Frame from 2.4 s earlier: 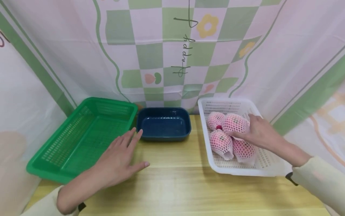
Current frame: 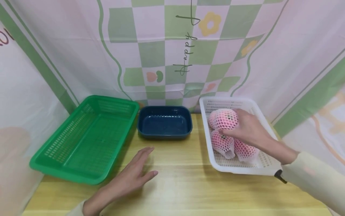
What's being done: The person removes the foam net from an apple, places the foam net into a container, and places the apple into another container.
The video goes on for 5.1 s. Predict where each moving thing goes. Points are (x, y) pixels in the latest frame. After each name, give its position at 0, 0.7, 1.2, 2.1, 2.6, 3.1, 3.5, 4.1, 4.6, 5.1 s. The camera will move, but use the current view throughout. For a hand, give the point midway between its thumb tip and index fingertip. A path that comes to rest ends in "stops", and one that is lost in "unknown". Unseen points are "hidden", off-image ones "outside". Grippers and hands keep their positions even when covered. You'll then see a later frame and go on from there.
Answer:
red apple: (225, 121) (203, 136) (187, 151) (175, 170) (175, 171) (175, 173) (175, 173) (173, 173) (174, 170) (172, 173)
white foam net: (224, 120) (201, 136) (186, 151) (174, 170) (174, 171) (175, 173) (175, 173) (173, 173) (174, 170) (172, 173)
left hand: (163, 158) (165, 160) (165, 163) (165, 165) (166, 166) stops
right hand: (232, 121) (208, 137) (194, 152) (182, 170) (182, 171) (183, 172) (184, 173) (181, 173) stops

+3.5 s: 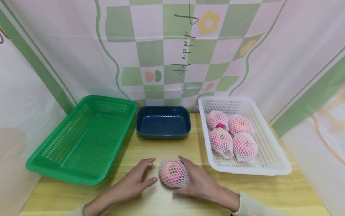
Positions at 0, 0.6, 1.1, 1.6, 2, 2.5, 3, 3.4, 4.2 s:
red apple: (174, 173) (172, 173) (173, 170) (171, 173) (171, 176) (171, 177) (166, 179) (164, 179) (157, 179)
white foam net: (174, 173) (171, 173) (173, 170) (171, 173) (171, 176) (170, 178) stops
left hand: (164, 168) (165, 169) (164, 167) (165, 169) (166, 170) (169, 174) (172, 179) (171, 180) (169, 179)
right hand: (183, 173) (180, 173) (180, 172) (180, 173) (179, 176) (178, 177) (171, 180) (169, 181) (179, 181)

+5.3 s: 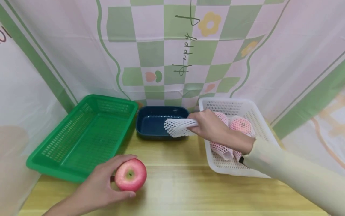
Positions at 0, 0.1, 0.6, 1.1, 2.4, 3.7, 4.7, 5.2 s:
red apple: (131, 175) (125, 173) (99, 152) (89, 148) (98, 160) (97, 164) stops
white foam net: (180, 127) (179, 124) (178, 117) (176, 116) (177, 116) (180, 116) stops
left hand: (146, 175) (141, 172) (113, 151) (102, 147) (106, 162) (108, 156) (123, 140) (133, 143)
right hand: (195, 127) (195, 124) (194, 115) (190, 113) (188, 113) (205, 108) (222, 123) (228, 137)

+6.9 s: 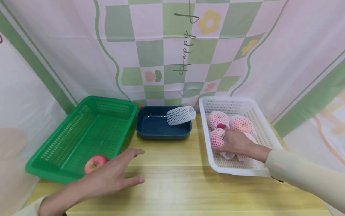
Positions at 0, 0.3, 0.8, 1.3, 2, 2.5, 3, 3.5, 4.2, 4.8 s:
red apple: (220, 139) (220, 138) (220, 138) (221, 133) (217, 126) (201, 134) (188, 150) (180, 164) (174, 173) (174, 173)
white foam net: (220, 140) (220, 139) (220, 139) (220, 133) (216, 127) (199, 134) (187, 150) (179, 164) (173, 173) (174, 173)
left hand: (152, 164) (156, 168) (157, 170) (159, 175) (161, 178) (163, 172) (165, 168) stops
right hand: (226, 147) (225, 145) (226, 144) (230, 139) (224, 129) (209, 135) (196, 151) (189, 165) (182, 174) (182, 172)

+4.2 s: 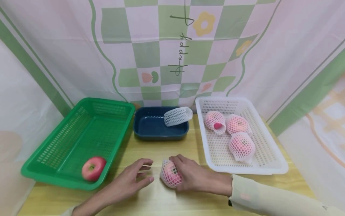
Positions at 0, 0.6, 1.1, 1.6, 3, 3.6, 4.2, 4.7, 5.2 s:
red apple: (172, 173) (172, 173) (174, 173) (172, 173) (171, 170) (168, 172) (164, 173) (162, 171) (158, 168)
white foam net: (171, 173) (172, 173) (173, 173) (172, 173) (170, 171) (168, 174) (168, 173) (169, 171) (166, 168)
left hand: (160, 169) (161, 169) (162, 169) (162, 170) (168, 168) (172, 174) (172, 174) (171, 172) (168, 167)
right hand: (180, 174) (180, 172) (183, 172) (180, 173) (179, 171) (176, 171) (172, 171) (176, 169) (177, 166)

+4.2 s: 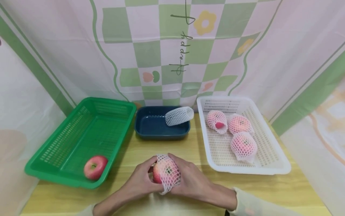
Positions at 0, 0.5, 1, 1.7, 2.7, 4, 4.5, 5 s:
red apple: (165, 172) (163, 170) (159, 167) (154, 169) (146, 176) (106, 140) (102, 133) (104, 138)
white foam net: (169, 173) (170, 171) (167, 167) (164, 170) (171, 144) (174, 123) (173, 125) (174, 127)
left hand: (173, 174) (173, 171) (169, 167) (164, 169) (159, 175) (118, 139) (113, 132) (115, 137)
right hand: (173, 171) (177, 168) (178, 166) (181, 172) (190, 141) (188, 119) (186, 121) (186, 121)

